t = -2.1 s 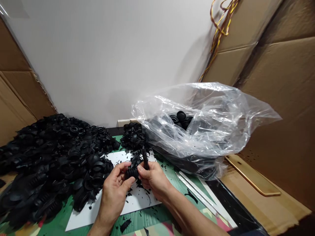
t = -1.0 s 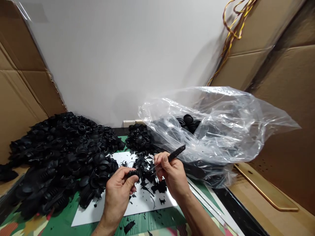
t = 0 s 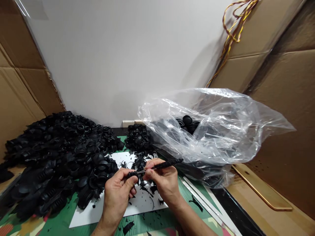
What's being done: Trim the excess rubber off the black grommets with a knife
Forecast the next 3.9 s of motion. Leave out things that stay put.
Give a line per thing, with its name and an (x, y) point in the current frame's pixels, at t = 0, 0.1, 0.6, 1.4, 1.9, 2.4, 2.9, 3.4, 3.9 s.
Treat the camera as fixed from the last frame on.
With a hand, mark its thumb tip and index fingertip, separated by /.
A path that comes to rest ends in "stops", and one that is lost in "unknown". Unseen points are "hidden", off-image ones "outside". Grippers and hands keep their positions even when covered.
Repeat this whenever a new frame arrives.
black-handled trimming knife: (160, 166) (163, 173) (173, 153) (155, 158) (151, 165) (139, 183) (195, 112) (162, 152) (163, 160)
black ribbed rubber grommet: (133, 176) (135, 176) (135, 176) (127, 171) (127, 172) (130, 175) hidden hidden hidden
left hand: (139, 175)/(136, 175) (140, 176)/(138, 177) (139, 176)/(137, 174) (125, 164)/(131, 169) (124, 165)/(132, 165) (129, 166)/(135, 166) (118, 162)/(124, 161) (128, 167)/(131, 167) (135, 174)/(136, 166)
right hand: (146, 169)/(148, 171) (148, 168)/(149, 173) (161, 153)/(160, 157) (147, 162)/(148, 167) (142, 165)/(145, 172) (142, 183)/(133, 180) (194, 117)/(191, 117) (155, 154)/(154, 157) (165, 163)/(162, 159)

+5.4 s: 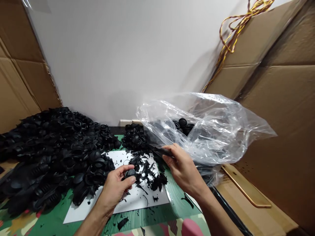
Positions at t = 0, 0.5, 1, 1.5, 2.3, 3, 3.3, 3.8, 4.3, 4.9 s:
black-handled trimming knife: (165, 152) (161, 161) (157, 166) (154, 170) (167, 156) (150, 175) (150, 168) (156, 162) (147, 176) (145, 170)
black ribbed rubber grommet: (130, 174) (132, 177) (132, 177) (132, 177) (133, 174) (134, 178) (138, 182) (127, 171) (129, 169) (132, 176)
left hand: (136, 176)/(134, 167) (138, 178)/(136, 170) (137, 176)/(136, 169) (136, 178)/(137, 170) (137, 176)/(135, 168) (141, 180)/(142, 172) (144, 187)/(144, 183) (131, 174)/(127, 163) (129, 163)/(129, 173) (136, 178)/(136, 171)
right hand: (165, 156)/(157, 151) (149, 160)/(146, 162) (145, 169)/(145, 165) (143, 172)/(143, 174) (157, 156)/(154, 159) (140, 166)/(143, 176) (149, 156)/(148, 165) (148, 155)/(144, 162) (138, 171)/(135, 166) (137, 168)/(138, 176)

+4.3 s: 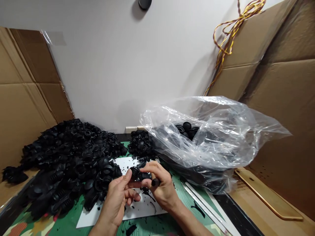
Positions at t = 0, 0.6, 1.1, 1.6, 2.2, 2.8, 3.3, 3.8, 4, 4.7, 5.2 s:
black-handled trimming knife: (153, 182) (151, 176) (168, 160) (160, 165) (156, 167) (156, 168) (154, 169) (163, 165) (166, 162) (143, 173) (158, 166)
black ribbed rubber grommet: (136, 174) (139, 181) (142, 183) (135, 177) (135, 177) (136, 177) (135, 178) (138, 184) (139, 190) (135, 184) (126, 177)
left hand: (135, 169)/(136, 179) (143, 183)/(143, 177) (149, 194)/(145, 182) (139, 179)/(133, 172) (139, 179)/(132, 173) (141, 180)/(134, 173) (141, 180)/(134, 174) (138, 180)/(141, 177) (136, 185)/(141, 183) (133, 180)/(137, 178) (123, 175)/(129, 168)
right hand: (144, 176)/(141, 172) (143, 173)/(145, 181) (162, 155)/(163, 162) (150, 163)/(149, 165) (151, 167)/(150, 169) (148, 167)/(147, 169) (147, 167)/(146, 172) (156, 162)/(153, 166) (162, 158)/(159, 162) (136, 173)/(136, 177) (154, 168)/(151, 168)

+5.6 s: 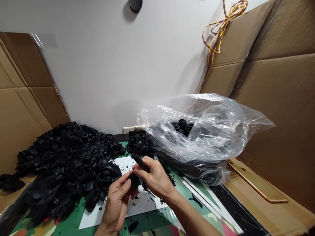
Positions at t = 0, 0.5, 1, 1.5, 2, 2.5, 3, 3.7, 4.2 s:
black-handled trimming knife: (142, 164) (143, 163) (159, 160) (145, 170) (142, 175) (161, 153) (148, 173) (150, 171) (159, 162)
left hand: (132, 178)/(135, 171) (140, 183)/(138, 173) (136, 183)/(132, 172) (139, 182)/(133, 172) (140, 182)/(137, 177) (139, 182)/(136, 174) (139, 181)/(136, 172) (137, 180)/(131, 175) (129, 175)/(135, 173)
right hand: (136, 169)/(135, 173) (147, 165)/(144, 167) (155, 159)/(155, 166) (137, 179)/(139, 181) (141, 177)/(141, 181) (158, 152)/(158, 159) (139, 179)/(143, 182) (138, 178)/(143, 182) (151, 161)/(147, 167)

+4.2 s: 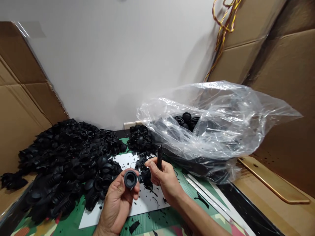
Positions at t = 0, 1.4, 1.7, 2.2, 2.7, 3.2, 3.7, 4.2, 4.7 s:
black-handled trimming knife: (159, 161) (162, 165) (159, 163) (159, 163) (155, 166) (151, 173) (164, 166) (156, 170) (157, 170)
left hand: (127, 176)/(134, 172) (127, 177)/(134, 174) (126, 177)/(134, 175) (127, 181)/(135, 176) (137, 178)/(132, 171) (136, 181)/(136, 174) (133, 181)/(133, 179) stops
right hand: (150, 161)/(147, 166) (154, 160)/(151, 170) (148, 162)/(150, 167) (148, 163)/(149, 167) (145, 167)/(150, 174) (139, 178)/(143, 184) (148, 170)/(147, 171) (143, 175)/(143, 176) (144, 175)/(144, 176)

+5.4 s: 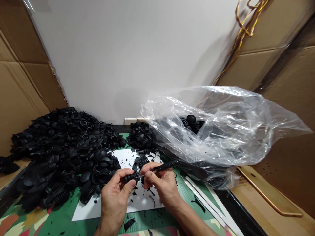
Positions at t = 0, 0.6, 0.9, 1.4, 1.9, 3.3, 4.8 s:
black-handled trimming knife: (157, 169) (162, 188) (172, 160) (151, 168) (150, 168) (177, 159) (159, 170)
left hand: (135, 179)/(132, 173) (140, 178)/(137, 177) (140, 181)/(137, 177) (138, 177)/(134, 168) (136, 177)/(132, 171) (139, 183)/(138, 178) (137, 181)/(135, 177)
right hand: (146, 171)/(144, 173) (143, 178)/(139, 184) (156, 159)/(156, 164) (138, 177)/(143, 183) (140, 179)/(143, 185) (160, 156)/(159, 158) (147, 174)/(145, 176)

